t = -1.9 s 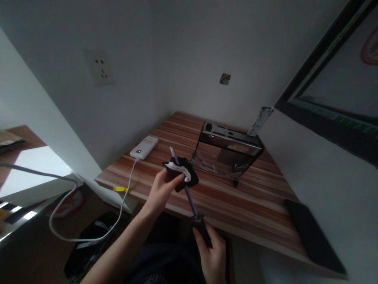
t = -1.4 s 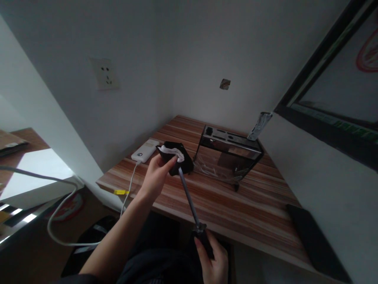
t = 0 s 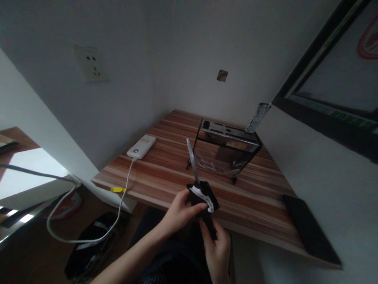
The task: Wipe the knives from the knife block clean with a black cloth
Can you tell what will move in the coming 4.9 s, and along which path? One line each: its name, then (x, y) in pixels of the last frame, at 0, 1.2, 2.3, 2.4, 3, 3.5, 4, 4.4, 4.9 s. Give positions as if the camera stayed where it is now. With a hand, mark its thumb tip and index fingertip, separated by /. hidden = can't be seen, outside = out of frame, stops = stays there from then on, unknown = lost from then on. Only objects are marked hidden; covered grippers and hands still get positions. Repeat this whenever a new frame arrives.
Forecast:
black-handled honing steel: (201, 199) (196, 199) (195, 206) (195, 206) (199, 205) (201, 200) (199, 200) (196, 199) (191, 202)
black cloth with white edge: (203, 198) (193, 189) (175, 152) (176, 153) (193, 177) (202, 201) (200, 202) (193, 192) (176, 164)
left hand: (208, 205)/(206, 196) (198, 192)/(194, 186) (179, 151)/(177, 148) (179, 152)/(178, 149) (195, 178)/(194, 175) (208, 210)/(205, 198) (204, 208)/(200, 197) (197, 194)/(193, 188) (179, 166)/(178, 161)
right hand: (202, 220)/(200, 213) (199, 227)/(198, 217) (200, 238)/(200, 228) (200, 239)/(200, 229) (200, 234)/(200, 224) (202, 223)/(200, 217) (200, 225)/(198, 217) (197, 225)/(196, 216) (195, 233)/(196, 222)

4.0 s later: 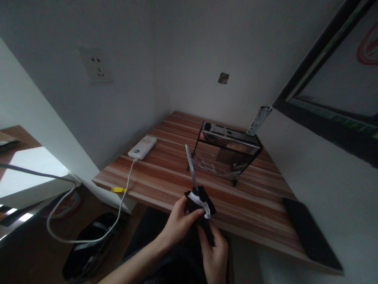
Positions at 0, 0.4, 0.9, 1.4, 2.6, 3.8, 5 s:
black-handled honing steel: (200, 202) (196, 201) (191, 204) (190, 208) (202, 202) (190, 202) (200, 202)
black cloth with white edge: (200, 204) (193, 193) (177, 166) (172, 156) (203, 203) (175, 160) (197, 191)
left hand: (204, 210)/(200, 199) (197, 196)/(194, 189) (180, 167)/(179, 162) (175, 156)/(174, 154) (209, 213)/(205, 200) (176, 161)/(176, 157) (202, 194)/(198, 187)
right hand: (200, 226)/(198, 219) (197, 227)/(196, 218) (195, 235)/(196, 224) (195, 239)/(196, 229) (202, 226)/(201, 219) (195, 234)/(195, 222) (201, 227)/(200, 218)

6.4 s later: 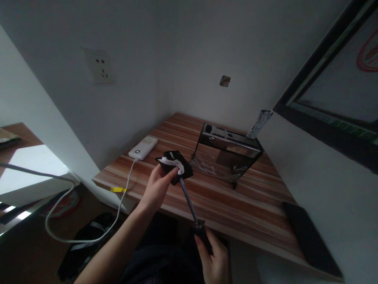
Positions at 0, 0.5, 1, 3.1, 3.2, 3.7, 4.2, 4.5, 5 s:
black-handled honing steel: (191, 205) (187, 209) (191, 216) (197, 201) (197, 202) (192, 201) (188, 205) (186, 205) (187, 208)
black cloth with white edge: (175, 166) (158, 153) (157, 153) (197, 206) (198, 206) (191, 197) (175, 171) (167, 160) (168, 162)
left hand: (178, 168)/(177, 163) (162, 151)/(162, 149) (159, 154)/(160, 151) (203, 213)/(201, 205) (203, 213)/(201, 206) (197, 202)/(194, 197) (179, 173)/(177, 170) (171, 160)/(169, 158) (173, 162)/(171, 162)
right hand: (198, 238)/(197, 225) (196, 244)/(195, 232) (199, 247)/(203, 240) (197, 226)/(193, 221) (197, 227)/(194, 221) (195, 228)/(193, 220) (194, 234)/(192, 224) (195, 239)/(192, 230) (194, 241)/(192, 233)

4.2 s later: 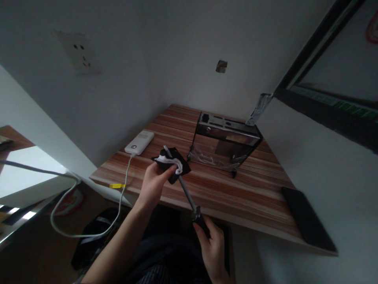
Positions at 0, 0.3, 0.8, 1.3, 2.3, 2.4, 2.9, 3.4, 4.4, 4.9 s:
black-handled honing steel: (188, 196) (186, 196) (187, 199) (195, 198) (197, 192) (195, 192) (187, 198) (187, 198) (203, 195) (207, 195)
black cloth with white edge: (172, 164) (163, 154) (165, 156) (185, 175) (197, 195) (194, 193) (173, 171) (164, 155) (201, 190) (205, 198)
left hand: (177, 165)/(175, 163) (167, 153)/(165, 151) (169, 155)/(168, 155) (191, 178)/(189, 175) (203, 201)/(201, 195) (200, 197)/(198, 191) (177, 173)/(176, 170) (167, 154)/(166, 152) (208, 195)/(205, 190) (212, 206)/(211, 195)
right hand: (195, 223)/(193, 214) (196, 228)/(194, 220) (196, 229)/(194, 222) (199, 224)/(197, 217) (200, 218)/(197, 211) (199, 218)/(196, 210) (195, 226)/(193, 217) (197, 228)/(194, 221) (204, 220)/(201, 214) (206, 219)/(203, 214)

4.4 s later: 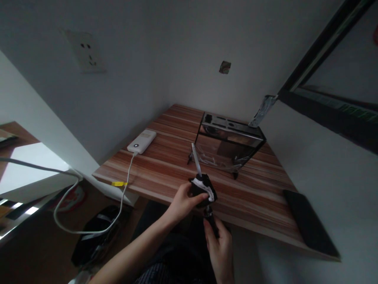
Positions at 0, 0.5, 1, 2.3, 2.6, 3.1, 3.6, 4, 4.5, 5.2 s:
black-handled honing steel: (205, 196) (208, 196) (201, 192) (194, 199) (196, 201) (207, 196) (206, 194) (200, 191) (196, 197) (194, 198)
black cloth with white edge: (203, 190) (207, 198) (200, 192) (174, 156) (181, 163) (205, 193) (206, 196) (198, 190) (184, 168) (173, 153)
left hand: (210, 195)/(207, 190) (214, 206)/(213, 196) (208, 196)/(203, 189) (178, 156)/(177, 155) (184, 165)/(184, 163) (213, 200)/(211, 193) (213, 203)/(211, 194) (205, 192)/(201, 186) (189, 169)/(187, 165) (176, 152)/(176, 150)
right hand: (205, 220)/(203, 214) (207, 219)/(204, 214) (204, 218)/(201, 210) (201, 231)/(200, 224) (203, 234)/(202, 227) (206, 222)/(204, 216) (205, 218)/(202, 212) (202, 217)/(199, 209) (201, 223)/(198, 215) (200, 227)/(197, 220)

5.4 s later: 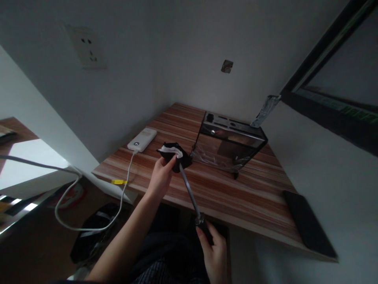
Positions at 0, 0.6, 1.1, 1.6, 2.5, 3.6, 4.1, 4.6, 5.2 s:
black-handled honing steel: (193, 200) (208, 195) (205, 195) (197, 194) (193, 197) (206, 196) (203, 193) (200, 197) (198, 200)
black cloth with white edge: (175, 155) (207, 197) (205, 198) (191, 180) (176, 149) (206, 200) (202, 194) (190, 172) (180, 152)
left hand: (178, 156)/(179, 155) (212, 202)/(210, 193) (211, 205)/(209, 195) (199, 182)/(195, 178) (180, 147)/(179, 146) (213, 208)/(212, 198) (210, 199)/(206, 192) (197, 173)/(193, 169) (184, 152)/(183, 149)
right hand: (198, 227)/(197, 221) (205, 220)/(203, 215) (205, 220)/(203, 213) (199, 220)/(197, 212) (199, 229)/(198, 219) (206, 220)/(204, 214) (204, 218)/(201, 212) (203, 223)/(200, 216) (203, 229)/(200, 221)

